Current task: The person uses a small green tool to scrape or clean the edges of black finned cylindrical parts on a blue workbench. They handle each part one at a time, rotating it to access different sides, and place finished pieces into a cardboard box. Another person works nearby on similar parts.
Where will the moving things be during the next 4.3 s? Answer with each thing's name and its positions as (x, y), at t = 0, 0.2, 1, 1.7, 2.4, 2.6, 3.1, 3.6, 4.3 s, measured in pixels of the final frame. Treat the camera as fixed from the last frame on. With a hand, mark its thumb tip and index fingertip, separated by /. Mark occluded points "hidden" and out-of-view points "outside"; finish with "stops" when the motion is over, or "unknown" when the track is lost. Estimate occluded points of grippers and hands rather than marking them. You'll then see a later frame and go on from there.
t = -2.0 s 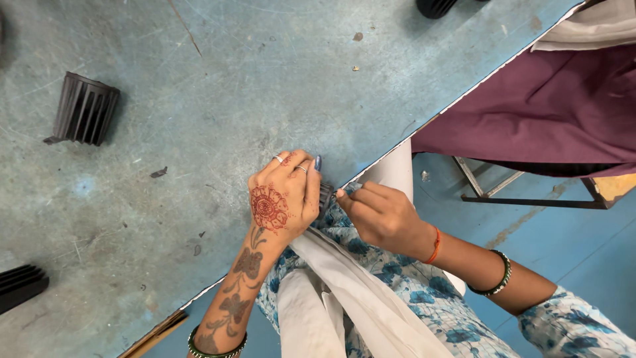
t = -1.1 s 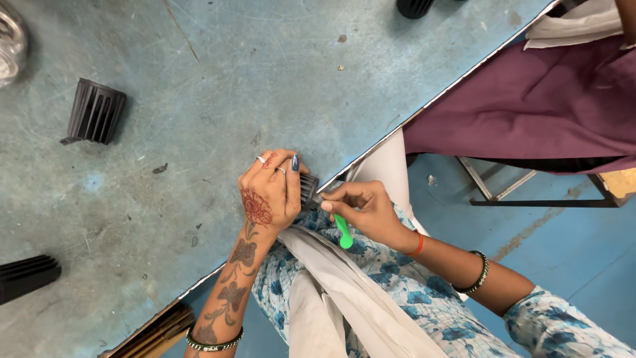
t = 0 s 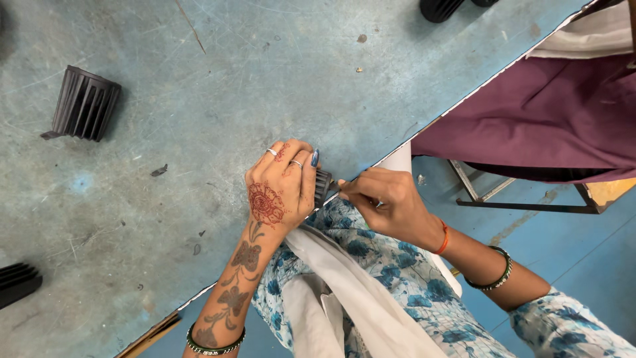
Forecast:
small green folding knife: (337, 186) (334, 183) (365, 220) (334, 189) (366, 221) (326, 192) (331, 182) (337, 172) (340, 194)
left hand: (310, 156)/(311, 161) (312, 158)/(312, 160) (308, 158)/(309, 165) (310, 159)/(310, 161) (305, 159)/(308, 165) (306, 171)/(308, 163) (304, 165)/(305, 158) (311, 153)/(309, 155) (319, 178)/(313, 177)
right hand: (343, 196)/(344, 193) (344, 192)/(343, 189) (341, 201)/(340, 197) (343, 201)/(342, 197) (339, 202)/(338, 200) (341, 203)/(333, 193) (350, 180)/(340, 171) (354, 178)/(345, 170) (350, 199)/(348, 195)

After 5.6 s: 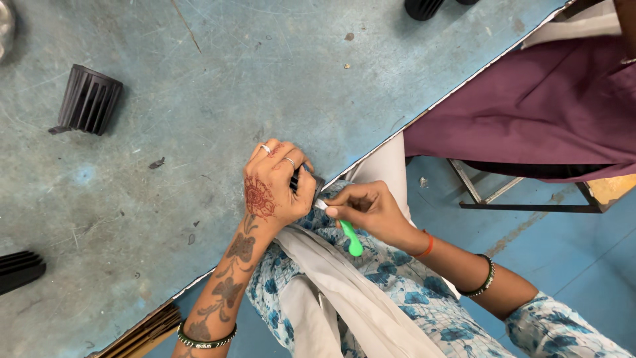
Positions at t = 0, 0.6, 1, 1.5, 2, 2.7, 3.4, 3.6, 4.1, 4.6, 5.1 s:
black finned cylindrical part: (300, 184) (312, 187) (309, 195) (309, 194) (305, 200) (302, 202) (281, 181) (273, 186) (277, 192) (276, 192) (277, 187)
small green folding knife: (347, 229) (349, 229) (350, 229) (352, 227) (348, 236) (346, 234) (322, 193) (325, 181) (323, 188) (321, 193) (328, 189)
left hand: (305, 171)/(303, 171) (307, 171)/(304, 166) (302, 182)/(303, 171) (304, 187)/(304, 170) (301, 203)/(299, 178) (299, 206)/(294, 179) (243, 161)/(274, 168) (237, 157)/(275, 168) (251, 163)/(282, 182) (239, 166)/(274, 176) (244, 166)/(275, 173)
right hand: (329, 213)/(326, 211) (343, 193)/(333, 186) (331, 215)/(326, 208) (334, 204)/(335, 200) (328, 218)/(326, 214) (330, 216)/(324, 213) (316, 171)/(309, 163) (315, 166)/(308, 157) (302, 180)/(297, 176) (307, 179)/(299, 173) (312, 175)/(305, 171)

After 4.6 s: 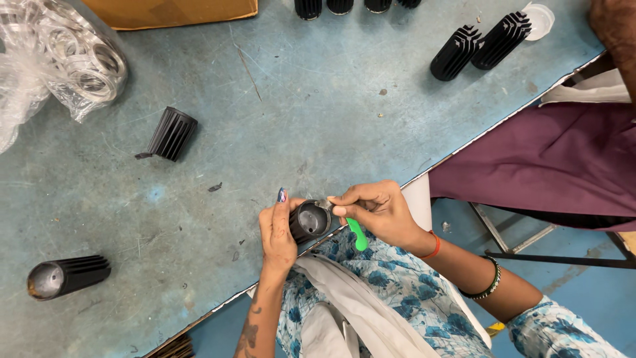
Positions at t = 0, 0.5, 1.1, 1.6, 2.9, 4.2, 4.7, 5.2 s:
black finned cylindrical part: (309, 222) (309, 217) (304, 215) (306, 217) (302, 210) (317, 211) (301, 211) (306, 205)
small green folding knife: (352, 224) (358, 221) (358, 219) (350, 221) (346, 228) (347, 210) (343, 218) (344, 217)
left hand: (279, 196)/(307, 207) (282, 196)/(308, 205) (274, 195)/(305, 205) (274, 196)/(306, 203) (268, 204)/(297, 198) (292, 192)/(314, 195) (265, 192)/(303, 196) (279, 197)/(296, 188)
right hand: (339, 210)/(332, 204) (344, 207)/(338, 204) (346, 204)/(339, 198) (337, 209)/(330, 203) (338, 210)/(332, 204) (335, 198)/(329, 195) (333, 207)/(327, 203) (335, 203)/(329, 198)

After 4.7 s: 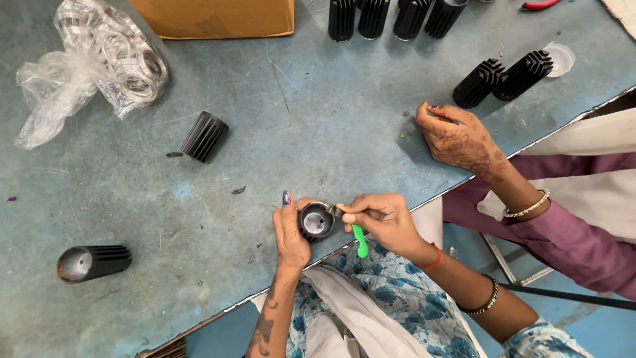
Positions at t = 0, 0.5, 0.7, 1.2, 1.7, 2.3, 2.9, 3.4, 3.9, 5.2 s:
black finned cylindrical part: (315, 221) (320, 216) (317, 215) (323, 206) (314, 218) (310, 208) (314, 207) (315, 207) (317, 204) (328, 195)
small green folding knife: (357, 232) (357, 231) (354, 231) (355, 210) (347, 217) (356, 225) (352, 208) (352, 212) (357, 214) (369, 215)
left hand: (283, 199)/(318, 207) (295, 205)/(311, 198) (292, 207)/(310, 200) (303, 195)/(321, 191) (287, 199)/(313, 204) (281, 195)/(308, 189) (292, 183)/(323, 193) (290, 185)/(322, 193) (289, 183)/(322, 191) (300, 177)/(333, 183)
right hand: (347, 219)/(342, 216) (349, 216)/(343, 210) (347, 217)/(342, 211) (345, 194)/(340, 191) (336, 205)/(327, 198) (346, 210)/(340, 207) (340, 196)/(333, 192) (339, 198)/(333, 194) (347, 202)/(341, 199) (359, 199)/(353, 193)

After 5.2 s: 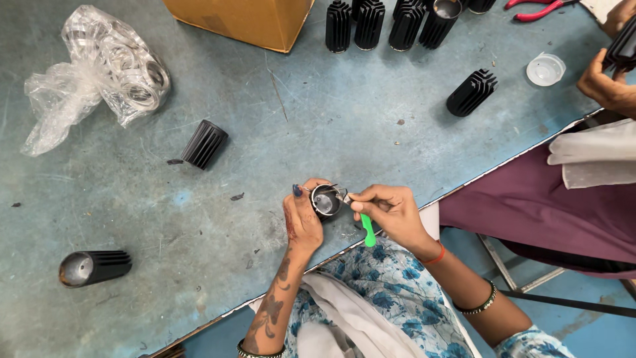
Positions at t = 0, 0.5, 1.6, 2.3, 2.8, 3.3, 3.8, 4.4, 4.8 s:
black finned cylindrical part: (325, 201) (330, 199) (334, 200) (335, 201) (334, 202) (334, 201) (338, 196) (335, 192) (337, 186)
small green folding knife: (366, 221) (363, 200) (373, 209) (371, 211) (374, 215) (378, 224) (371, 201) (400, 209) (418, 156)
left hand: (298, 184)/(331, 189) (313, 195)/(333, 180) (301, 175)/(341, 187) (303, 176)/(342, 189) (304, 180)/(344, 192) (303, 182)/(340, 191) (316, 177)/(339, 179) (308, 176)/(343, 183) (333, 202)/(311, 162)
right hand: (356, 205)/(350, 200) (353, 186)/(347, 181) (360, 194)/(354, 192) (360, 196)/(355, 192) (364, 200)/(358, 195) (369, 210)/(362, 203) (358, 189)/(353, 182) (392, 192)/(385, 185) (410, 139)/(409, 111)

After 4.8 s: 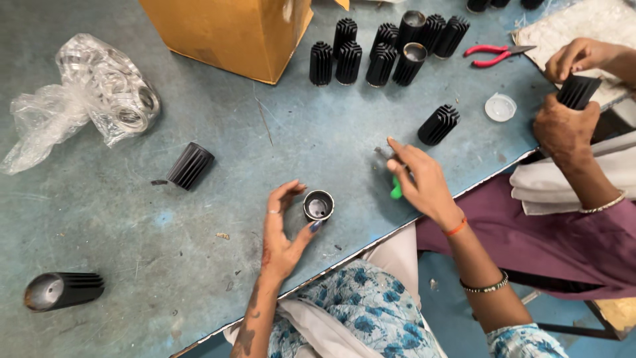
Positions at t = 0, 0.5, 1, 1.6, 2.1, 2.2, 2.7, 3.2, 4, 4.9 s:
black finned cylindrical part: (318, 207) (318, 207) (318, 207) (318, 207) (318, 207) (318, 207) (318, 207) (313, 212) (299, 220) (301, 219)
small green folding knife: (395, 181) (400, 180) (391, 138) (333, 147) (333, 147) (333, 147) (333, 147) (333, 147) (355, 176) (347, 211)
thin wire-like ring: hidden hidden hidden hidden (322, 205) (321, 205) (254, 222) (179, 241) stops
left hand: (315, 223)/(294, 185) (301, 225)/(282, 196) (301, 219)/(292, 198) (303, 216)/(298, 203) (309, 213)/(302, 198) (308, 207)/(307, 199) (255, 208)/(254, 196) (319, 229)/(303, 194) (311, 233)/(297, 202) (310, 232)/(298, 204)
right hand: (387, 165)/(386, 140) (391, 161)/(391, 129) (393, 118)/(386, 99) (383, 120)/(385, 97) (353, 191)/(350, 173) (359, 186)/(356, 172) (362, 187)/(358, 176) (361, 163)/(357, 149) (358, 161)/(356, 162) (335, 215)/(331, 212)

